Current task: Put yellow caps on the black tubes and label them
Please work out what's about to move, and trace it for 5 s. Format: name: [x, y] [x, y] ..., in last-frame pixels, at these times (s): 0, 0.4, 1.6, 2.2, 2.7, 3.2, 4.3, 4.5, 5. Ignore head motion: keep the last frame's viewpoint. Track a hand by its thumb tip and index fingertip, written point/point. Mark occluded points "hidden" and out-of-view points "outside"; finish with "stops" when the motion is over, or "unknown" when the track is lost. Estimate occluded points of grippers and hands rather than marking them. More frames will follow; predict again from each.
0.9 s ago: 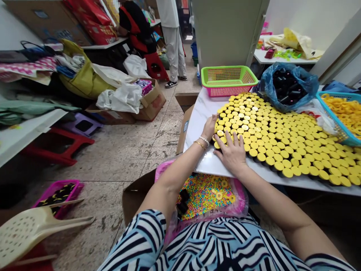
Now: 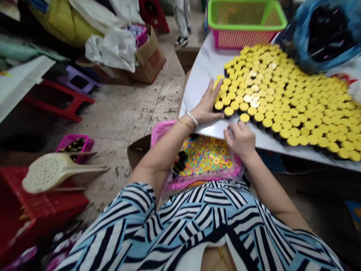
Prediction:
black tube: hidden hidden [204, 163] [203, 161] [204, 162] [202, 160] [203, 124] [202, 125] [199, 126]
yellow cap: hidden hidden [217, 160] [221, 156] [216, 157] [219, 155] [212, 122] [205, 123] [202, 123]
left hand: [225, 119]/[224, 81] [193, 130]/[193, 131] [205, 166]/[207, 162] [205, 164]/[210, 158] [206, 165]/[206, 162] [205, 161]/[209, 157] [201, 127]/[205, 120] stops
right hand: [228, 131]/[229, 130] [236, 128]/[239, 132] [216, 160]/[216, 159] [219, 161]/[214, 154] [216, 152]/[216, 165] [217, 156]/[213, 156] [213, 119]/[215, 117] [206, 119]/[209, 118] [201, 120]/[206, 121]

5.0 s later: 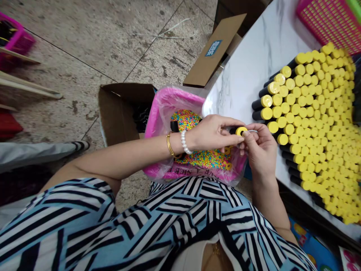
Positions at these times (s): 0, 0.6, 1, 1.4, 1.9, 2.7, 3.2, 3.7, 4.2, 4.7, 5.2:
black tube: [235, 132] [232, 131] [237, 129] [244, 94] [256, 94] stops
yellow cap: [241, 132] [240, 131] [244, 127] [251, 94] [265, 89] stops
yellow cap: hidden hidden hidden hidden hidden hidden [228, 162] [231, 160] [227, 166] [225, 172] [223, 171]
left hand: [244, 139]/[249, 130] [241, 142]/[246, 133] [240, 138]/[249, 130] [246, 107]/[248, 96] [185, 123]/[187, 120] [204, 165]/[203, 164] [203, 167]/[211, 162] [203, 163]/[205, 161] [205, 162]/[206, 161] [200, 160]/[208, 154] [198, 164]/[204, 159]
right hand: [247, 130]/[247, 130] [254, 142]/[250, 136] [242, 124]/[249, 127] [253, 144]/[253, 138] [223, 160]/[220, 154] [225, 164]/[227, 158] [227, 162]/[227, 162] [233, 161]/[231, 156] [229, 164]/[227, 161] [231, 171]/[225, 166] [225, 176]/[222, 165]

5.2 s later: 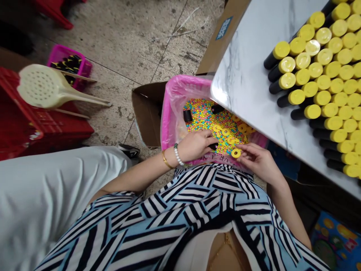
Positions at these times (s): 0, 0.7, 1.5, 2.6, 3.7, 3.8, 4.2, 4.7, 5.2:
black tube: [213, 146] [214, 143] [220, 149] [221, 145] [241, 95] [242, 95] [240, 98] stops
yellow cap: [236, 153] [238, 155] [244, 160] [240, 154] [264, 119] [261, 108] [248, 98] stops
left hand: [211, 148]/[218, 143] [214, 146]/[220, 140] [218, 149]/[225, 145] [221, 150]/[228, 142] [243, 104]/[251, 89] [243, 106]/[251, 90] [241, 104]/[251, 94] [241, 103]/[251, 95] [248, 104]/[258, 84]
right hand: [239, 158]/[235, 147] [243, 158]/[239, 151] [250, 163]/[247, 155] [245, 158]/[244, 150] [271, 120]/[273, 122] [268, 107]/[276, 104] [251, 90]/[255, 93] [253, 84]/[254, 89] [251, 89]/[252, 92]

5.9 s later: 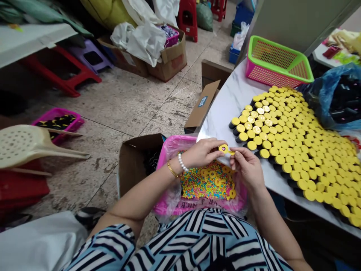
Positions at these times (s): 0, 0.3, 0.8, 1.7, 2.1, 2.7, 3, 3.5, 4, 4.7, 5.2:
black tube: [219, 149] [221, 150] [220, 146] [222, 150] [222, 151] [215, 148] [223, 152] [224, 153] [223, 151] [227, 131] [227, 131]
yellow cap: [224, 148] [225, 149] [225, 143] [227, 148] [225, 149] [220, 146] [226, 149] [226, 148] [227, 148] [230, 127] [230, 127]
left hand: [224, 153]/[229, 147] [223, 154]/[232, 146] [228, 153]/[228, 153] [222, 157]/[223, 149] [217, 156]/[223, 150] [215, 153]/[225, 144] [218, 156]/[227, 148] [227, 146]/[231, 149] [227, 157]/[229, 143] [210, 171]/[210, 168] [210, 191]/[210, 191]
right hand: [235, 151]/[232, 150] [223, 147]/[226, 144] [222, 148]/[223, 145] [224, 156]/[225, 141] [222, 156]/[222, 144] [224, 149]/[219, 140] [227, 156]/[229, 141] [226, 147]/[228, 147] [231, 150]/[232, 145] [230, 186]/[227, 183] [223, 183]/[221, 175]

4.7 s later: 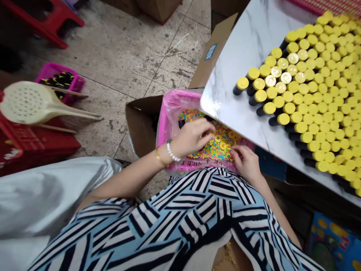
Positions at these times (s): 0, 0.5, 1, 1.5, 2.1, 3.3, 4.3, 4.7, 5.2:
black tube: hidden hidden [216, 148] [214, 147] [217, 147] [225, 116] [218, 108] [222, 109] [223, 110]
yellow cap: hidden [226, 146] [238, 153] [237, 153] [237, 154] [239, 144] [222, 104] [226, 105] [228, 106]
left hand: [214, 135]/[213, 132] [213, 155]/[213, 154] [217, 152]/[218, 151] [213, 152]/[221, 145] [213, 146]/[222, 142] [225, 125]/[230, 112] [227, 107]/[228, 109] [230, 111]/[231, 99] [229, 112]/[232, 103]
right hand: [233, 151]/[231, 148] [227, 148]/[225, 141] [239, 154]/[237, 147] [238, 156]/[236, 149] [240, 156]/[240, 146] [243, 143]/[243, 137] [227, 101]/[229, 102] [228, 101]/[229, 101] [245, 106]/[237, 106]

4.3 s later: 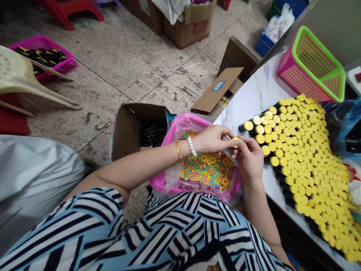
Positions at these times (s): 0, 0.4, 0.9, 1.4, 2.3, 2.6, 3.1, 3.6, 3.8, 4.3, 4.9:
black tube: [230, 142] [231, 142] [231, 143] [229, 142] [233, 144] [234, 144] [229, 143] [229, 144] [224, 134] [237, 122] [237, 122]
yellow cap: [236, 141] [236, 142] [238, 143] [236, 142] [239, 145] [240, 143] [236, 143] [236, 144] [232, 133] [243, 118] [243, 118]
left hand: [239, 144]/[238, 144] [241, 147]/[242, 137] [240, 148]/[243, 141] [237, 148]/[240, 142] [238, 149]/[244, 140] [237, 148]/[239, 141] [234, 151]/[237, 143] [235, 149]/[237, 144] [232, 140]/[231, 136] [220, 148]/[219, 146] [202, 160]/[210, 154]
right hand: [240, 139]/[240, 139] [242, 140]/[241, 138] [255, 148]/[246, 144] [243, 141]/[244, 134] [244, 147]/[242, 144] [240, 141]/[245, 142] [240, 144]/[241, 141] [242, 144]/[242, 141] [242, 169]/[240, 162] [240, 178]/[243, 172] [241, 180]/[245, 170]

